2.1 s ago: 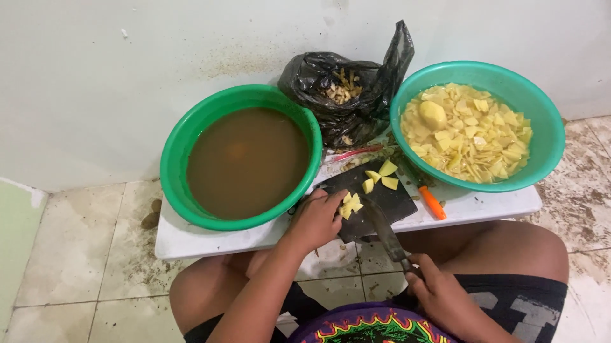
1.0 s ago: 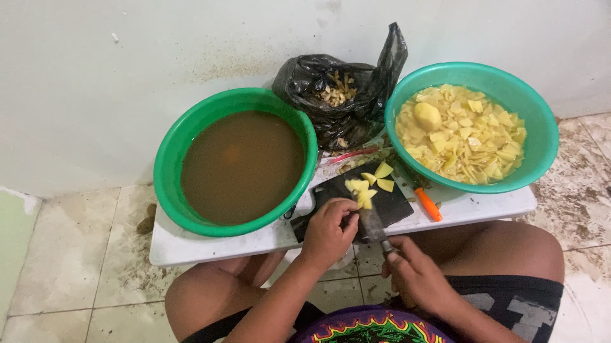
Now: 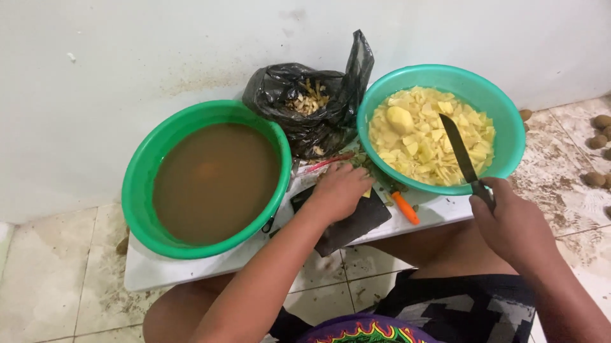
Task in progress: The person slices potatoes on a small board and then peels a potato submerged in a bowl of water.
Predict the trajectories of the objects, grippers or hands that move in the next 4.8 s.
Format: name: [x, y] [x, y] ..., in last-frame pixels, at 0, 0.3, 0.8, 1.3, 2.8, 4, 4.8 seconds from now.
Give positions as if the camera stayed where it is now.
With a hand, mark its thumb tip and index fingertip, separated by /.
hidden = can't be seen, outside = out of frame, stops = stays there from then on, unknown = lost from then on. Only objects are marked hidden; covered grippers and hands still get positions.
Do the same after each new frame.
large dark-bladed knife: [464, 160] [470, 159] [483, 152] [436, 193] [378, 187] hidden hidden
small unpeeled potato: hidden hidden hidden hidden hidden [220, 177] [234, 186]
red and clear toothbrush: [327, 163] [327, 163] [327, 163] [327, 163] [327, 163] hidden [314, 154]
left hand: [356, 190]/[367, 181] [364, 190]/[363, 192] [394, 148]/[397, 142] [353, 172]/[356, 164] [280, 172]/[281, 150] [220, 192]/[219, 171] [237, 196]/[232, 176]
right hand: [477, 202]/[489, 186] [483, 205]/[491, 188] [490, 202]/[502, 183] [462, 244]/[466, 217] [398, 226]/[404, 209] [325, 165]/[328, 166] [323, 159]/[324, 156]

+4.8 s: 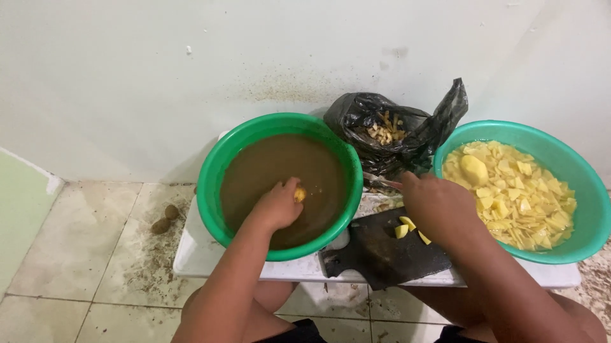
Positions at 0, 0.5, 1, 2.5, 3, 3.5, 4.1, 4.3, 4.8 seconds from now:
small unpeeled potato: [298, 194] [298, 183] [296, 187] [295, 178] [293, 177] [288, 176] [289, 176] [294, 177] [294, 180]
red and clear toothbrush: [391, 184] [332, 189] [323, 187] [310, 188] [312, 176] [314, 177] [317, 178] [315, 190] [327, 179]
left hand: [300, 205]/[296, 184] [307, 201]/[298, 172] [303, 202]/[295, 176] [303, 192]/[290, 171] [298, 190]/[287, 170] [300, 187]/[283, 169] [301, 187]/[287, 168] [299, 186]/[292, 162] [303, 192]/[293, 167]
right hand: [414, 193]/[411, 191] [351, 207]/[346, 199] [346, 210]/[339, 204] [332, 201]/[326, 197] [334, 193]/[329, 191] [335, 199]/[332, 198] [339, 205]/[337, 200] [341, 214]/[335, 210] [347, 198]/[346, 195]

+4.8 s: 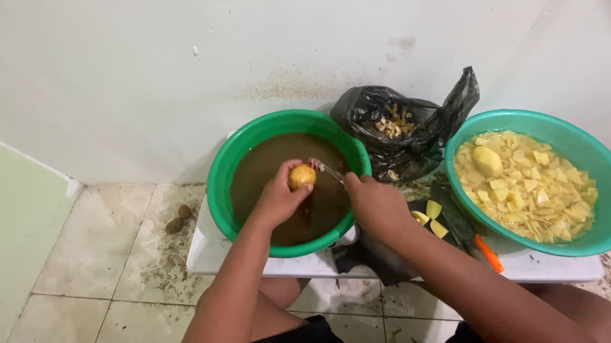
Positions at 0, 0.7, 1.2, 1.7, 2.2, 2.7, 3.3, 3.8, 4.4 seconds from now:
small unpeeled potato: [302, 177] [302, 184] [301, 182] [299, 174] [300, 175] [302, 178] [302, 188] [300, 195] [307, 181]
red and clear toothbrush: [336, 174] [329, 170] [323, 180] [319, 191] [327, 176] [327, 176] [342, 167] [333, 178] [329, 174]
left hand: [312, 189]/[300, 164] [302, 198]/[297, 177] [310, 199]/[300, 174] [307, 193]/[292, 165] [309, 191]/[293, 166] [312, 193]/[295, 167] [307, 204]/[297, 180] [296, 206]/[295, 185] [316, 194]/[300, 183]
right hand: [357, 194]/[355, 191] [346, 183]/[347, 181] [349, 196]/[337, 187] [339, 211]/[334, 203] [347, 197]/[344, 193] [350, 196]/[342, 189] [363, 179]/[360, 176] [351, 177]/[350, 178] [347, 191]/[348, 189]

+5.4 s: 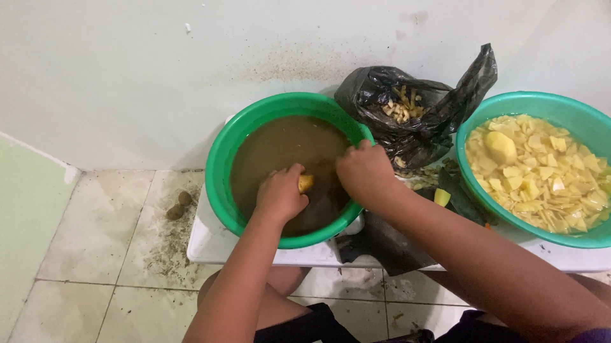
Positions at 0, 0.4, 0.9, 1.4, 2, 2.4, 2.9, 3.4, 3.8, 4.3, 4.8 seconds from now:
small unpeeled potato: [304, 182] [302, 169] [301, 168] [301, 167] [304, 166] [307, 170] [308, 174] [303, 179] [303, 179] [303, 174] [301, 169]
red and clear toothbrush: [332, 166] [336, 153] [327, 169] [333, 161] [332, 161] [324, 179] [336, 168] [327, 170] [331, 165] [320, 178] [319, 179]
left hand: [303, 197]/[299, 172] [306, 180]/[298, 162] [308, 180]/[300, 159] [316, 184]/[295, 151] [312, 184]/[298, 157] [313, 191]/[303, 162] [316, 191]/[310, 165] [310, 194]/[302, 169] [306, 193]/[294, 171] [309, 189]/[304, 166] [308, 190]/[305, 160]
right hand: [352, 165]/[354, 170] [356, 162]/[357, 163] [341, 180]/[345, 179] [349, 175]/[351, 174] [350, 179]/[347, 169] [342, 189]/[337, 180] [356, 184]/[348, 168] [350, 180]/[350, 174] [352, 165]/[352, 166] [339, 188]/[336, 184] [341, 188]/[337, 182]

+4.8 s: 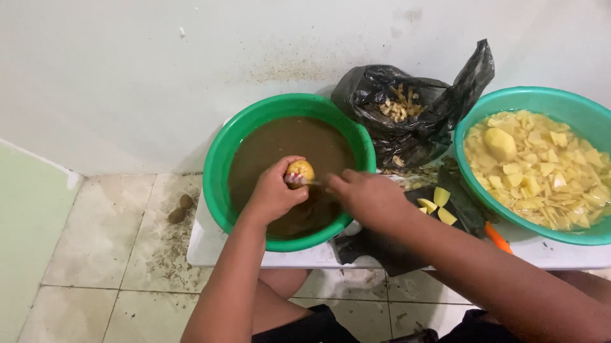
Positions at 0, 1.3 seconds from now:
red and clear toothbrush: [318, 183] [327, 172]
left hand: [307, 193]/[304, 163] [301, 195]/[295, 173]
right hand: [340, 191]/[336, 185] [346, 169]/[348, 172]

